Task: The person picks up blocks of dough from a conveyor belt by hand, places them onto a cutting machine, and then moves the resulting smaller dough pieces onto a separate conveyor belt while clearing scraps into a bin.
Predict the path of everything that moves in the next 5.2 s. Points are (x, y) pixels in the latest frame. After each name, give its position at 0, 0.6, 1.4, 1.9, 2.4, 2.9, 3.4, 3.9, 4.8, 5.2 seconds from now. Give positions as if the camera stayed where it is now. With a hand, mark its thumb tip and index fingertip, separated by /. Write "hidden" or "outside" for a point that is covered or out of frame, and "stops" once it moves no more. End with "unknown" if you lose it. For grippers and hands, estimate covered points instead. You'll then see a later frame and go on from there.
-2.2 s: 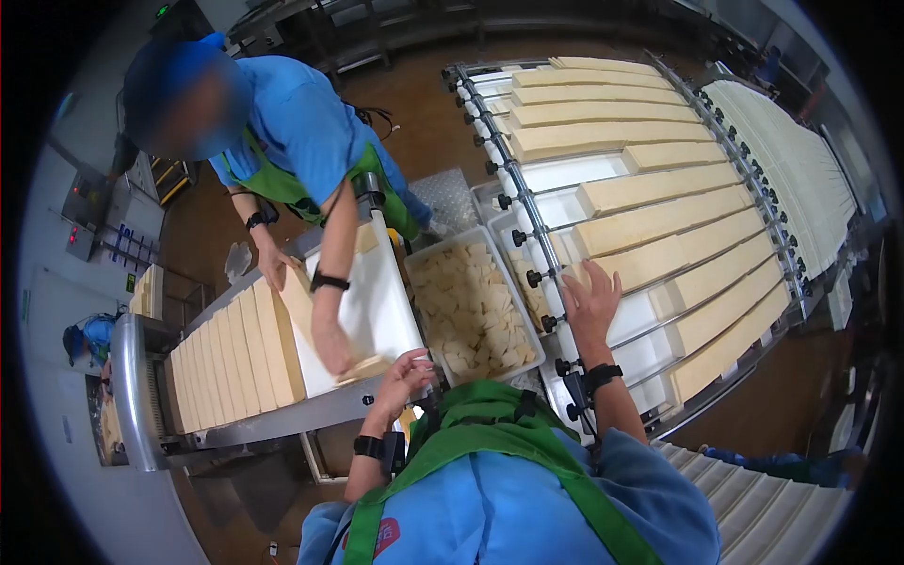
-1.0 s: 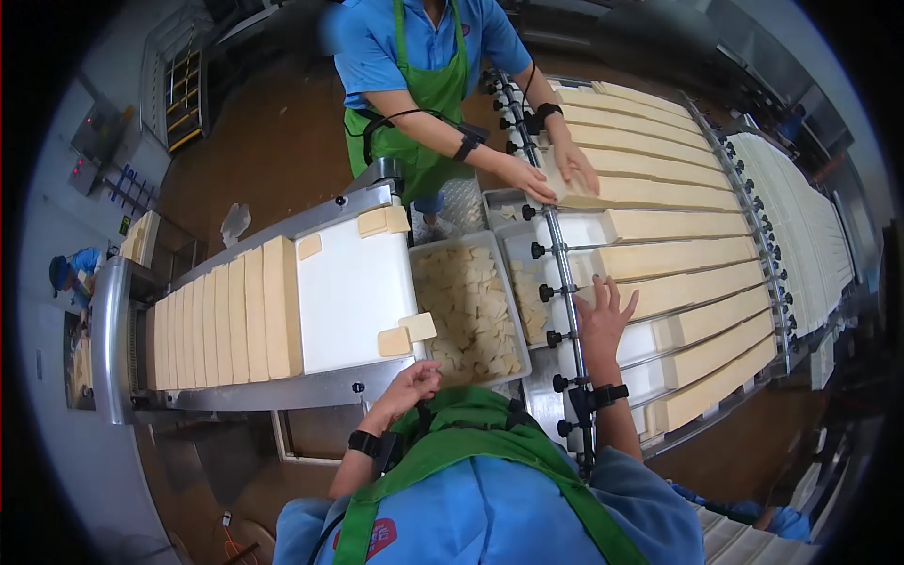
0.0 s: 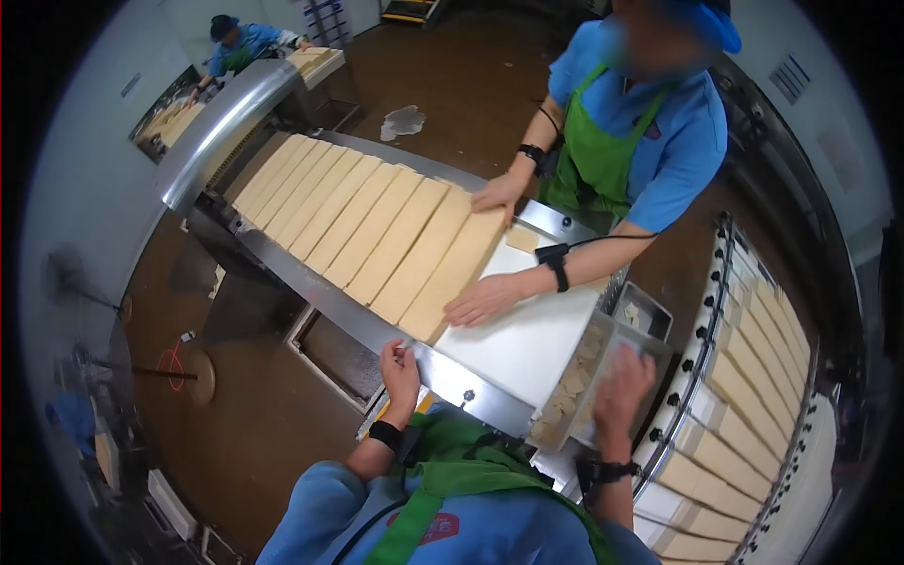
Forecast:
long pale dough block: (421, 257) (427, 258) (483, 284) (556, 329) (667, 507) (673, 513) (697, 530) (694, 518) stops
small dough end slice: hidden hidden hidden hidden hidden hidden (667, 504) (619, 436) (561, 383) hidden
left hand: (409, 351)/(400, 341) (416, 316)/(386, 291) (442, 318)/(426, 280) (491, 336)/(489, 298) (623, 508)/(654, 482) (653, 508)/(671, 493) (656, 504)/(680, 495) (616, 428)/(641, 413) (561, 440)/(566, 429) (558, 458)/(563, 444)
right hand: (604, 377)/(613, 354) (453, 217)/(464, 202) (533, 263)/(556, 263) (591, 332)/(614, 333) (696, 515)/(698, 516) (696, 506)/(698, 513) (656, 508)/(678, 505) (642, 501)/(652, 495) stops

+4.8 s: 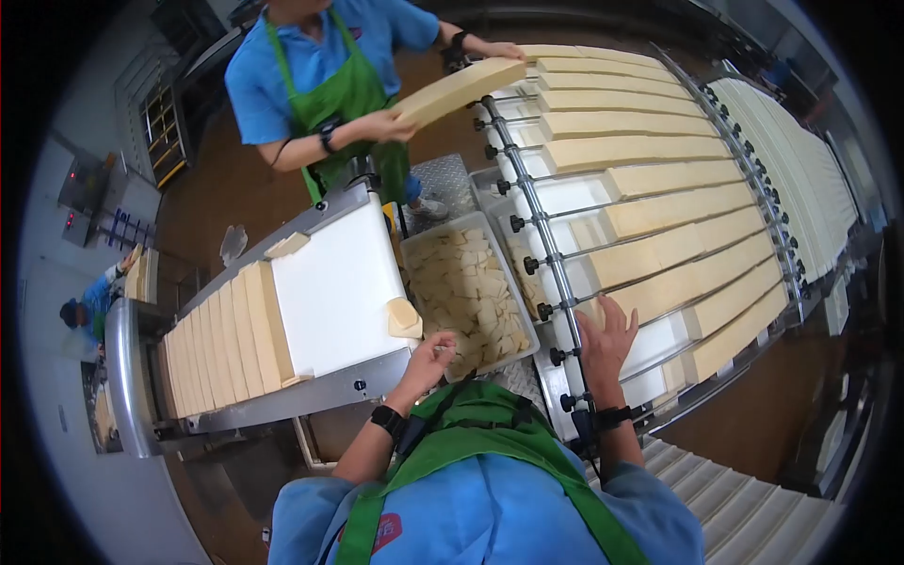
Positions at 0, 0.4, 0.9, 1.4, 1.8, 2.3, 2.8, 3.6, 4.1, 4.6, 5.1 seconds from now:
long pale dough block: (266, 328) (266, 328) (266, 328) (266, 328) (305, 313) (311, 313) (307, 317) (353, 294) (490, 286) (631, 354) (665, 340)
left hand: (453, 351)/(453, 338) (464, 367)/(463, 352) (452, 369)/(451, 352) (310, 380)/(295, 373) (297, 368)/(270, 370) (302, 364)/(271, 366) (305, 363)/(273, 364) (334, 351)/(309, 330) (411, 319)/(406, 278) (595, 385)/(601, 339) (601, 368)/(614, 328)
right hand: (583, 326)/(579, 314) (583, 324)/(578, 315) (585, 324)/(582, 311) (520, 300)/(525, 263) (276, 284)/(268, 269) (266, 274)/(263, 260) (266, 278)/(267, 261) (346, 244)/(369, 232) (552, 262)/(578, 257) (682, 316)/(694, 315) (603, 367)/(631, 336)

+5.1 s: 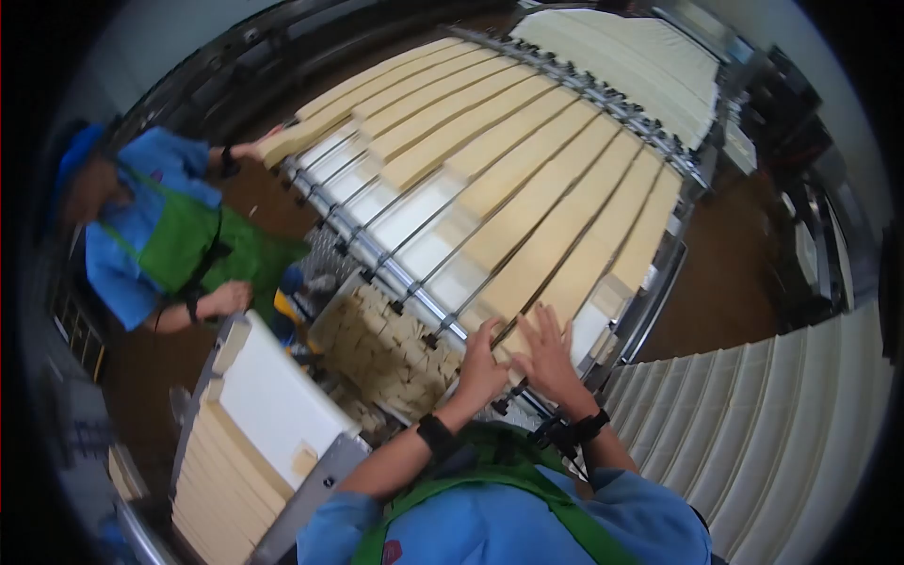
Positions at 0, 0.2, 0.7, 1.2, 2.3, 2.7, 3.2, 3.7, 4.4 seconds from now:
long pale dough block: (243, 459) (243, 459) (243, 459) (260, 443) (275, 415) (394, 366) (570, 377) (585, 356) (575, 340)
small dough end slice: (508, 362) (474, 355) (328, 436) stops
left hand: (509, 360)/(498, 320) (460, 364)/(446, 328) (280, 469)/(259, 475) (283, 484)/(262, 497) (294, 467)/(261, 457) (352, 416)/(322, 388) (532, 440)/(521, 398) (542, 404)/(527, 377) (524, 399)/(532, 361)
right hand: (512, 358)/(520, 316) (511, 357)/(521, 314) (285, 399)/(264, 379) (217, 420)/(205, 406) (267, 369)/(274, 348) (454, 314)/(474, 292) (598, 298)/(606, 299) (604, 299)/(617, 286) (544, 389)/(552, 348)

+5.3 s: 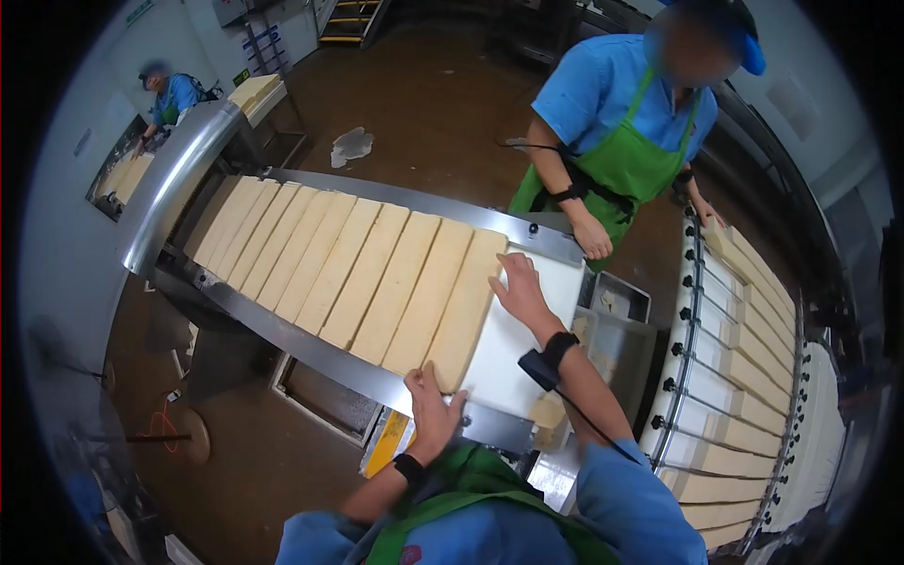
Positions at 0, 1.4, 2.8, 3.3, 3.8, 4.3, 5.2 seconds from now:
long pale dough block: (468, 311) (540, 338) (723, 385) (734, 395) stops
long pale dough block: (395, 288) (395, 288) (395, 288) (395, 288) (445, 306) (466, 316) (638, 361)
small dough end slice: hidden hidden (668, 364) (494, 374) (476, 383) stops
left hand: (462, 393)/(428, 362) (496, 386)/(477, 345) (687, 373)/(693, 352) (502, 361)/(497, 340) (446, 374)/(406, 351) (454, 371)/(419, 344) (577, 367)/(587, 332)
right hand: (492, 280)/(499, 256) (581, 311)/(599, 302) (690, 375)/(708, 358) (619, 328)/(629, 301) (459, 248)/(468, 228) (484, 257)/(504, 246) (686, 367)/(704, 365)

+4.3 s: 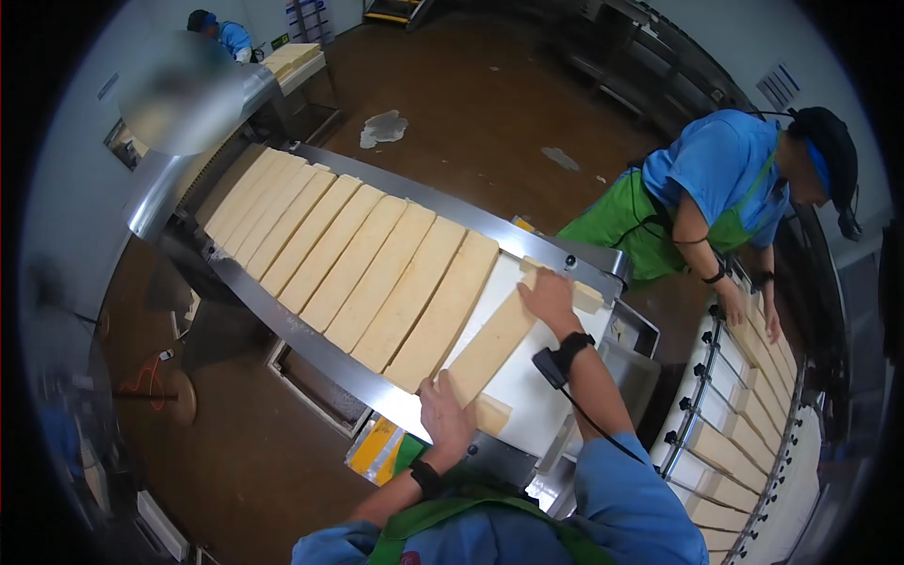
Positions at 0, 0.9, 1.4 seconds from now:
long pale dough block: (492, 346) (663, 423) (698, 475)
left hand: (473, 402)/(441, 372) (594, 418)/(612, 388) (677, 482)/(707, 454)
right hand: (519, 287)/(540, 277) (692, 429)/(708, 429) (714, 465)/(711, 475)

